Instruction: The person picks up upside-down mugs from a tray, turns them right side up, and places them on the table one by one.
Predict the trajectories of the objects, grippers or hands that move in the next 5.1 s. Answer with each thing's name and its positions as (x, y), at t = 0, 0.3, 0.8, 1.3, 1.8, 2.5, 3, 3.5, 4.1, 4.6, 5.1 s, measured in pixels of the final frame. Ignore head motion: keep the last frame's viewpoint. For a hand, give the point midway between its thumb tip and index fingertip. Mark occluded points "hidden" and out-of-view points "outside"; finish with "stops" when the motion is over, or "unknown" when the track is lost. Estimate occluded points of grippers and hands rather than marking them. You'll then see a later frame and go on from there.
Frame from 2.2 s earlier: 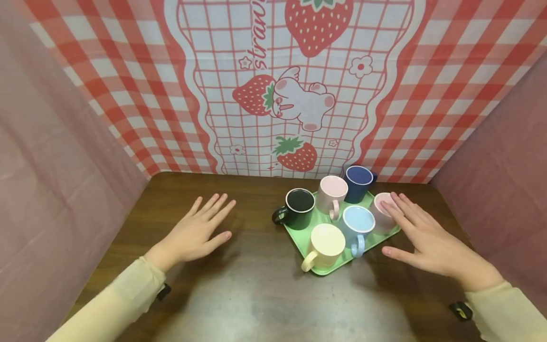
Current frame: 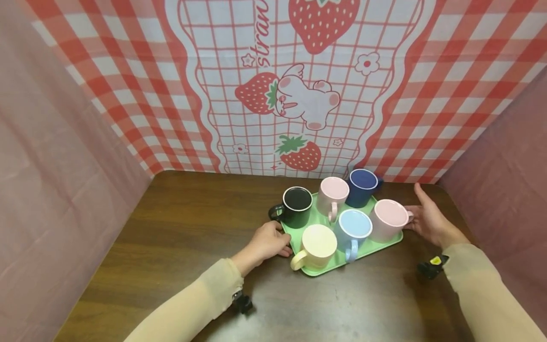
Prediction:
green tray: (339, 233) (330, 233) (319, 232) (309, 232) (299, 234) (296, 235) stops
left hand: (292, 233) (282, 229) (270, 228) (258, 224) (251, 222) (249, 222) (250, 222) (249, 223) (250, 226) (248, 225) (243, 224)
right hand: (409, 198) (392, 207) (377, 224) (366, 232) (358, 239) (356, 242) stops

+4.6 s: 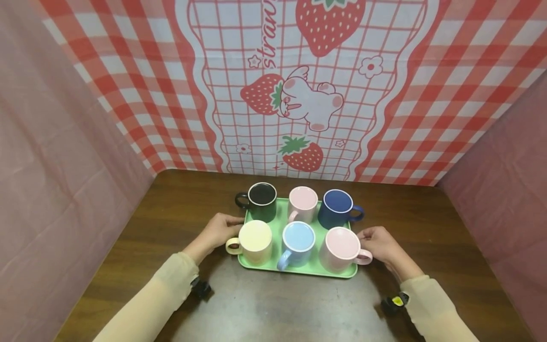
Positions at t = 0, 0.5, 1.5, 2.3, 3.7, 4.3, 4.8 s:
yellow mug: (256, 242) (256, 242) (255, 242) (256, 241) (256, 191) (258, 174) (269, 177)
left hand: (251, 224) (246, 223) (244, 240) (240, 240) (249, 194) (269, 193) (280, 197)

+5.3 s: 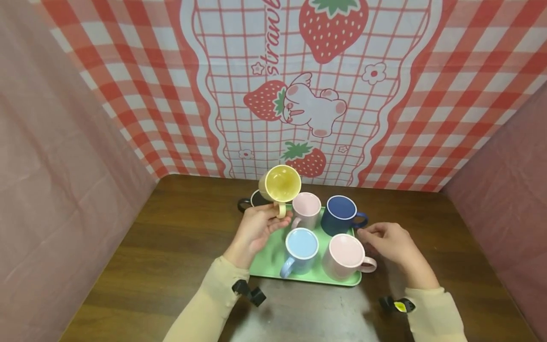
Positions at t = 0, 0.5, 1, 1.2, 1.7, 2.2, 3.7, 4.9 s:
yellow mug: (280, 185) (283, 185) (286, 185) (287, 186) (286, 187) (289, 188) (299, 188) (360, 171)
left hand: (289, 206) (293, 206) (295, 208) (296, 210) (299, 212) (299, 213) (302, 218) (259, 249)
right hand: (363, 235) (328, 211) (298, 211) (294, 211) (291, 210) (291, 211) (312, 206) (370, 185)

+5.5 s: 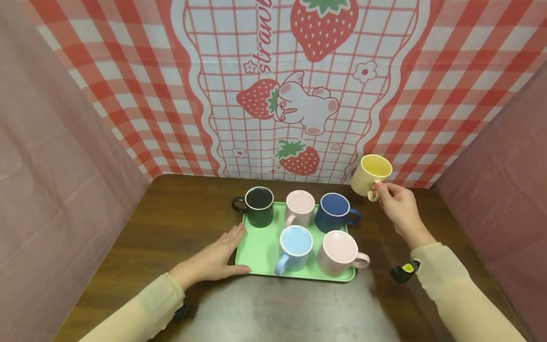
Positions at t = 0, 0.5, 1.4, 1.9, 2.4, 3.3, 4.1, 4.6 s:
yellow mug: (371, 176) (376, 184) stops
right hand: (379, 186) (383, 192) (384, 198) (384, 198) (385, 199) (367, 207) (355, 212) (357, 212)

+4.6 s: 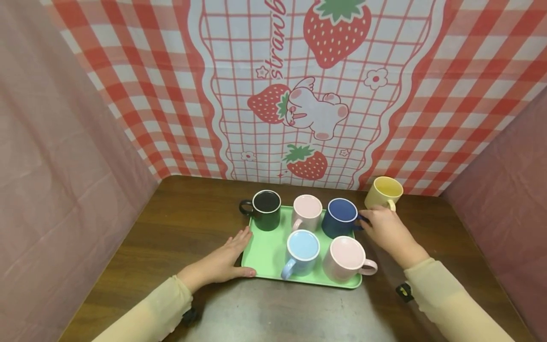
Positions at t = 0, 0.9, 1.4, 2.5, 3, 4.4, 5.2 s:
navy blue mug: (340, 218) (340, 218) (339, 217) (348, 195) (343, 188) (339, 181) (319, 183)
right hand: (364, 217) (364, 220) (364, 219) (375, 197) (366, 197) (336, 209) (313, 211)

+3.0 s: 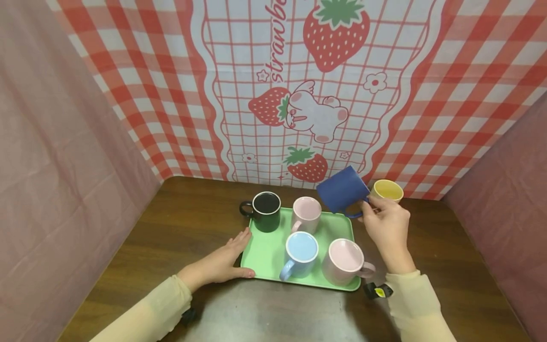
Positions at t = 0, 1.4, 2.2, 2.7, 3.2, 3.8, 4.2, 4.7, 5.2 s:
navy blue mug: (343, 190) (339, 183) (319, 185) (313, 185) (307, 185) (306, 185) (299, 185) (270, 180) (230, 174)
right hand: (365, 199) (335, 211) (312, 213) (309, 213) (307, 214) (304, 216) (322, 210) (345, 230) (342, 253)

